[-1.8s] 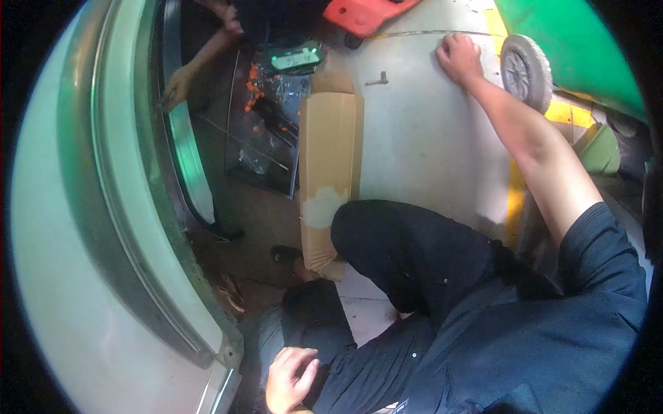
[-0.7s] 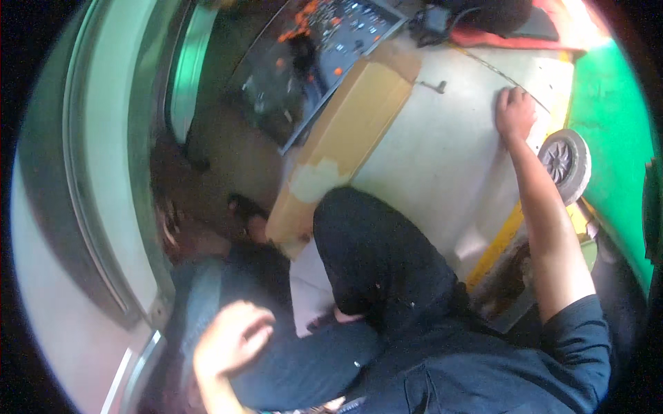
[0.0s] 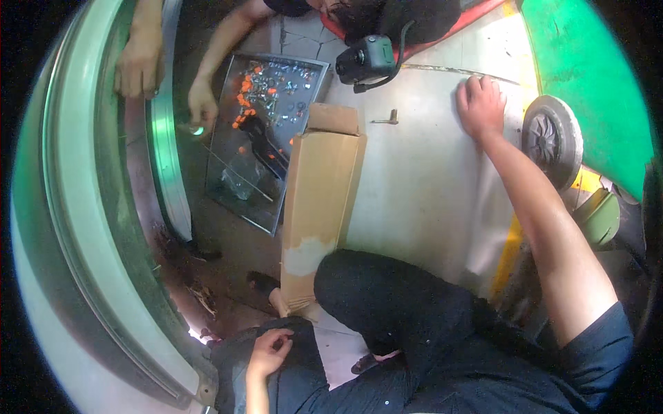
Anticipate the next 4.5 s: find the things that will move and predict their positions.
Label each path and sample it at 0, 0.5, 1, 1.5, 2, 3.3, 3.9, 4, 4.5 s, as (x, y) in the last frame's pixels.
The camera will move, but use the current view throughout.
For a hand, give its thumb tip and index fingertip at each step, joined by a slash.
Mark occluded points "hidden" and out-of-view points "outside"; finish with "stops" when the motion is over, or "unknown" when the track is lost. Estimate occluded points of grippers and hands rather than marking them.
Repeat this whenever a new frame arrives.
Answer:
left hand: (291, 341)/(291, 332) (288, 340)/(290, 331) (265, 289)/(263, 282) (261, 170)/(255, 174) (285, 157)/(260, 163) (278, 165)/(262, 167) (274, 324)/(268, 313) (282, 352)/(275, 340) (272, 404)/(268, 397)
right hand: (465, 89)/(473, 87) (466, 87)/(474, 88) (468, 86)/(476, 84) (467, 90)/(473, 88) (467, 90)/(473, 87) (464, 86)/(469, 81) (464, 92)/(471, 86) (463, 89)/(471, 83) (464, 51)/(473, 51)

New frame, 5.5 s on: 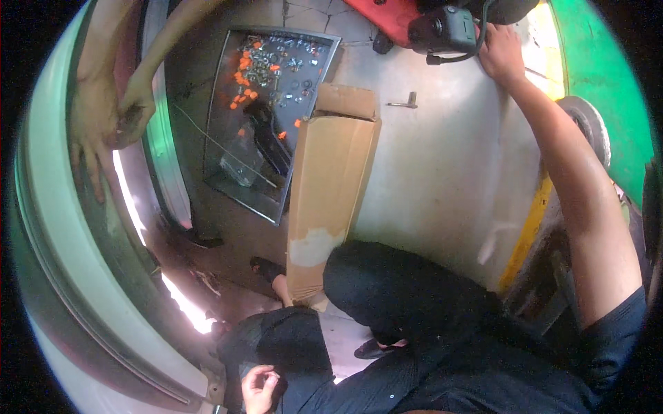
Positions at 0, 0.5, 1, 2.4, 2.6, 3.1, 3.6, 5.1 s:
left hand: (276, 376)/(272, 368) (270, 373)/(263, 364) (271, 377)/(263, 366) (258, 388)/(262, 380) (257, 389)/(260, 380) (259, 389)/(254, 377) (264, 391)/(258, 379) (262, 382)/(257, 379)

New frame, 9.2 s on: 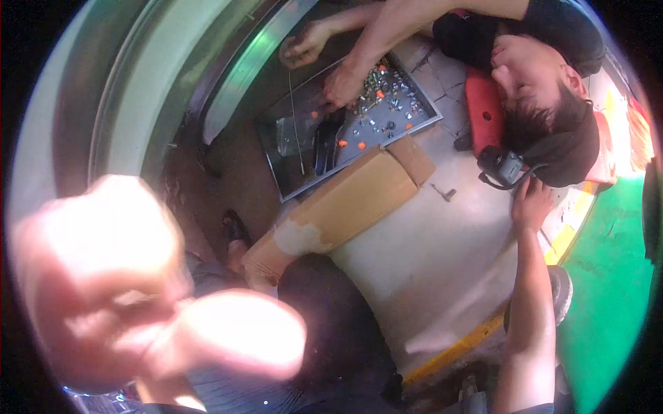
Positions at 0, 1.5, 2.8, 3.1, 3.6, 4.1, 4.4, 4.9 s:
black metal bracket: (326, 135) (326, 135) (326, 135) (326, 135) (326, 135) (326, 135) (326, 135) (245, 26)
left hand: (297, 319)/(240, 240) (334, 305)/(333, 285) (338, 302)/(339, 281) (338, 302)/(340, 282) (339, 302)/(340, 284) (339, 302)/(339, 283) (329, 269)/(329, 253) (249, 36)/(264, 41)

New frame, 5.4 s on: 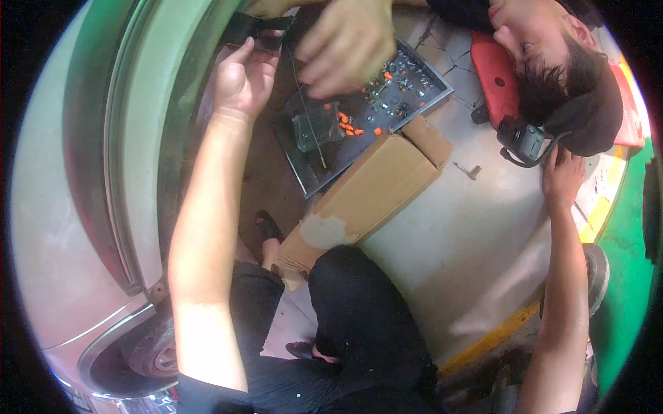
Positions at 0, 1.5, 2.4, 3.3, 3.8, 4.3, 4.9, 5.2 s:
left hand: (250, 36)/(259, 25) (247, 38)/(247, 27) (247, 36)/(250, 24) (247, 37)/(252, 25) (245, 37)/(252, 27) (244, 38)/(250, 25) stops

